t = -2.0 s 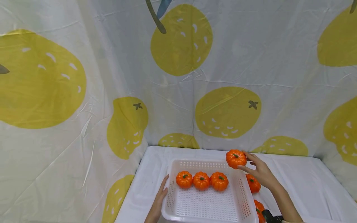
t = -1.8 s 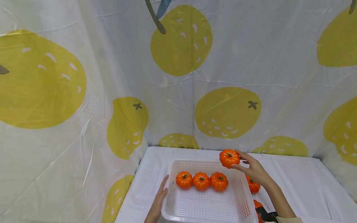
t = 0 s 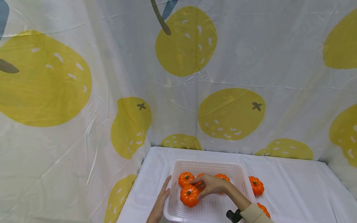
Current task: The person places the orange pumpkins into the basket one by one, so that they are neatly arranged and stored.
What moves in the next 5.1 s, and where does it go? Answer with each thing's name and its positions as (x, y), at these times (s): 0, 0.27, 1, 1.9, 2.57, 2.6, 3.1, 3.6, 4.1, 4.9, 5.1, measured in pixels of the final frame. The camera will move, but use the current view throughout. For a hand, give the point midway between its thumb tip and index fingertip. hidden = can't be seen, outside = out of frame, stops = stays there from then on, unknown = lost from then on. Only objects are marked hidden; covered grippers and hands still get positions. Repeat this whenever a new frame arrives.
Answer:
orange pumpkin: (190, 195) (188, 201) (187, 206) stops
orange pumpkin: (255, 186) (255, 186) (255, 186) (255, 186) (255, 186) (255, 186) (255, 186) (255, 186) (257, 185) (262, 188) (266, 190)
right hand: (196, 193) (194, 199) (192, 203) (197, 197) (243, 177) (246, 178) (268, 187) (265, 186) (261, 187) (267, 189) (271, 191)

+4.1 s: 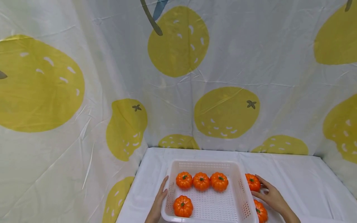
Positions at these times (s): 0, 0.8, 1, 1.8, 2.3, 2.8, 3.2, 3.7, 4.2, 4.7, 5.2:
orange pumpkin: (252, 183) (257, 185) (261, 187) (269, 190) (269, 190) (267, 188) (261, 174) (245, 163) (223, 171) (212, 181) (206, 193)
right hand: (258, 184) (264, 186) (268, 188) (277, 192) (282, 194) (276, 189) (269, 175) (253, 164) (231, 170) (218, 180) (213, 192)

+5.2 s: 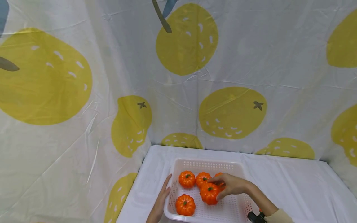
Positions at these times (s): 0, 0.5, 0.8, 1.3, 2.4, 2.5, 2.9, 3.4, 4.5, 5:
orange pumpkin: (210, 193) (210, 200) (210, 202) stops
right hand: (216, 192) (215, 200) (214, 202) (214, 203) (227, 188) (237, 183) (266, 184) (273, 204) unknown

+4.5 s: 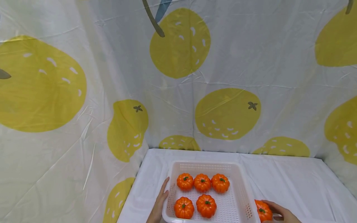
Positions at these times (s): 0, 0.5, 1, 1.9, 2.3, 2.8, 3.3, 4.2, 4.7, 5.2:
orange pumpkin: hidden (265, 210) (263, 206) (266, 192) (263, 174) (248, 174) (237, 179) (231, 186) (225, 196) (223, 202)

